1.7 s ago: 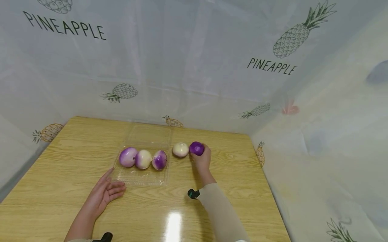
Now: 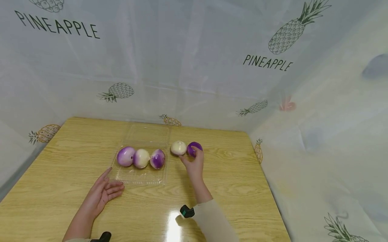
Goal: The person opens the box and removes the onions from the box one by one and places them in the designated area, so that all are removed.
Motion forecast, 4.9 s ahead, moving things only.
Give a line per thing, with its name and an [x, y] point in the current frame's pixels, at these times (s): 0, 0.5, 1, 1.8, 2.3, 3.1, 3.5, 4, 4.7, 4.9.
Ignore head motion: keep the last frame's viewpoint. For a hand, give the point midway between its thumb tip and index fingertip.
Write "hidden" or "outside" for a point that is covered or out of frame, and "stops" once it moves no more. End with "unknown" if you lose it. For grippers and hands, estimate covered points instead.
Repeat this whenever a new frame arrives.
small white and purple onion: [158, 159] [158, 159] [158, 159] [157, 158] [157, 159] [158, 157] [165, 152] [179, 146] [196, 144] [201, 144]
right hand: [186, 153] [167, 157] [157, 157] [153, 159] [154, 159] [155, 157] [164, 151] [179, 145] [197, 142] [202, 143]

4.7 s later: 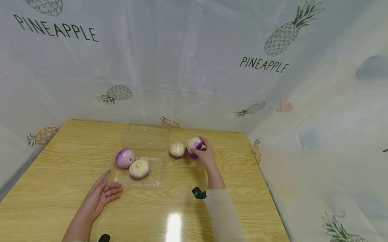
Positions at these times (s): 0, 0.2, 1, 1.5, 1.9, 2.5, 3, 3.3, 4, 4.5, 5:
small white and purple onion: [195, 145] [199, 145] [210, 148] [210, 152] stops
right hand: [196, 143] [200, 144] [212, 146] [212, 151] [212, 153] [215, 156] [215, 157] [214, 157] [214, 157] stops

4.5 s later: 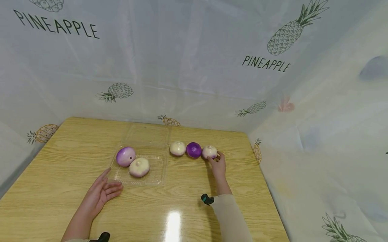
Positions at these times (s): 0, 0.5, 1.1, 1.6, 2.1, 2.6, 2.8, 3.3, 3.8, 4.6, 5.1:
right hand: [215, 156] [215, 153] [193, 153] [170, 157] [151, 159] [134, 162] [130, 162] [127, 159] [123, 157] stops

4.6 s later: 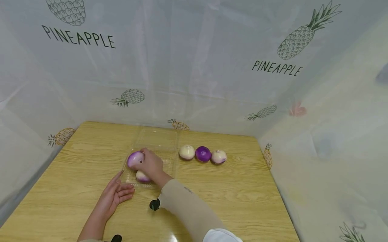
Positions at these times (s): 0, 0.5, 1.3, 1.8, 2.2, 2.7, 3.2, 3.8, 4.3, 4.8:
large lilac-purple onion: [136, 160] [136, 161] [138, 160] [143, 157] [150, 158] [166, 158] [183, 161] [200, 164] [212, 166] [223, 168]
right hand: [133, 161] [133, 162] [135, 161] [139, 157] [145, 159] [164, 159] [179, 161] [198, 164] [212, 165] [226, 167]

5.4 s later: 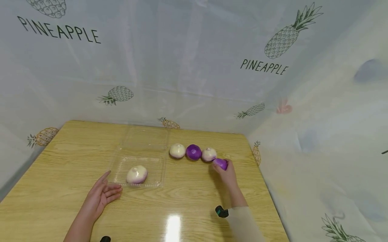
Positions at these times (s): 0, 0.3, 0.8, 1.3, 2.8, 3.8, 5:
large lilac-purple onion: [221, 165] [222, 163] [224, 159] stops
right hand: [221, 164] [223, 162] [225, 159] [226, 157] [225, 158] [224, 157] [196, 163]

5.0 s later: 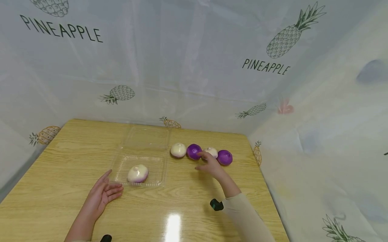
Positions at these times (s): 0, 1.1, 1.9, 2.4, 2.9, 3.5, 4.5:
large cream onion with purple base: [138, 173] [138, 173] [138, 173] [140, 175] [139, 174] [138, 174] [150, 168]
right hand: [197, 162] [164, 170] [141, 174] [138, 174] [135, 175] [134, 175] [146, 168]

